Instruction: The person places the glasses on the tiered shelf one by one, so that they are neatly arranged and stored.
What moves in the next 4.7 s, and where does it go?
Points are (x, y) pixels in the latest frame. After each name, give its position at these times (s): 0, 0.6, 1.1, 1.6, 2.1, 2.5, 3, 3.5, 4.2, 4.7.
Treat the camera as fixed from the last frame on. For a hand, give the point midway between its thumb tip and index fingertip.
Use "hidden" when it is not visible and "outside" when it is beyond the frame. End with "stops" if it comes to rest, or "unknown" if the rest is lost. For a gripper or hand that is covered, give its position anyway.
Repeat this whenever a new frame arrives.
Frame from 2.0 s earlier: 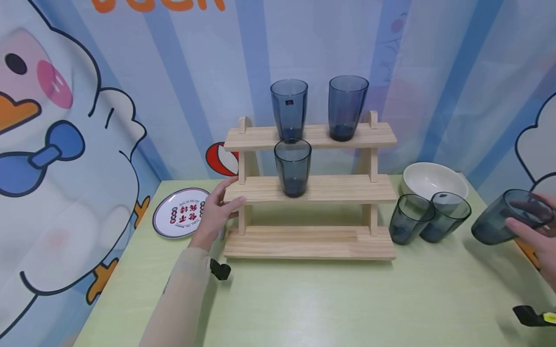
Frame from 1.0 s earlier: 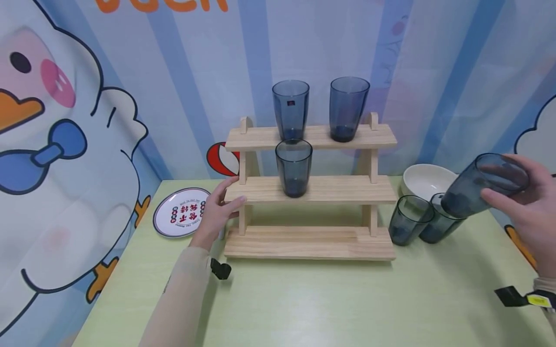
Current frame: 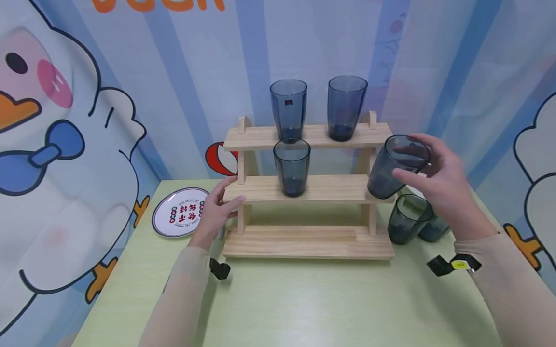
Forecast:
smoky blue drinking glass: (397, 167) (362, 166) (353, 167) (349, 167) stops
right hand: (391, 154) (355, 152) (347, 154) (343, 153) (341, 154) (346, 156) (379, 162) (413, 174) (434, 194) (433, 198)

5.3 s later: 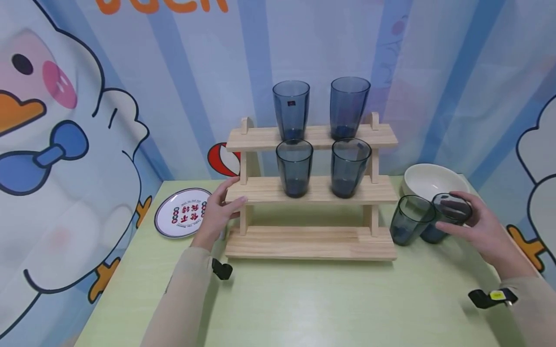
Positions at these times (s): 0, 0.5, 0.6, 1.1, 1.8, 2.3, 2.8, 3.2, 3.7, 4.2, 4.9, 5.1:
smoky blue drinking glass: (447, 218) (449, 222) (449, 224) (458, 235) (457, 246) (429, 244) (390, 234) (358, 229) (323, 229) (304, 227) (297, 226) (298, 226)
right hand: (429, 203) (432, 205) (433, 207) (443, 215) (440, 227) (416, 227) (380, 218) (349, 215) (315, 217) (298, 216) (291, 214) (291, 214)

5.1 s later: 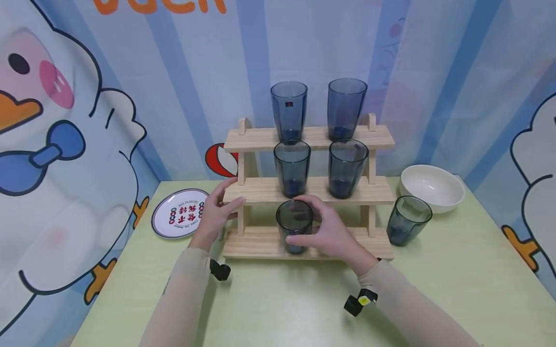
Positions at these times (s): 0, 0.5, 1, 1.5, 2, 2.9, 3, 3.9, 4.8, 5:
smoky blue drinking glass: (408, 221) (408, 221) (408, 221) (408, 221) (408, 221) (408, 221) (408, 221) (409, 221) (417, 225) (422, 226)
right hand: (289, 215) (288, 216) (301, 216) (337, 217) (390, 204) (402, 200) (402, 201) (396, 206) (404, 209) (409, 209)

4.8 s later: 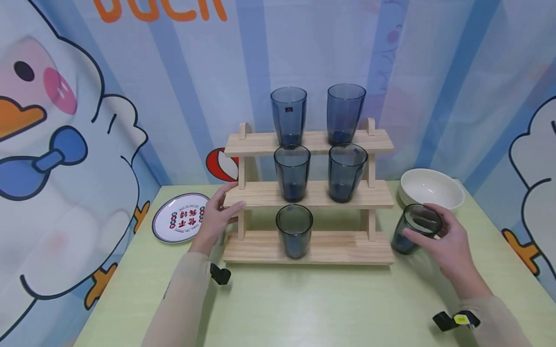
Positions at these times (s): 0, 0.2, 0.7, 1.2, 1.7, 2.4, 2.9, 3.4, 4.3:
smoky blue drinking glass: (415, 228) (420, 229) (428, 224) (407, 225) (383, 226) (359, 227) (350, 228) stops
right hand: (404, 213) (408, 212) (414, 210) (396, 209) (372, 212) (348, 213) (340, 214) stops

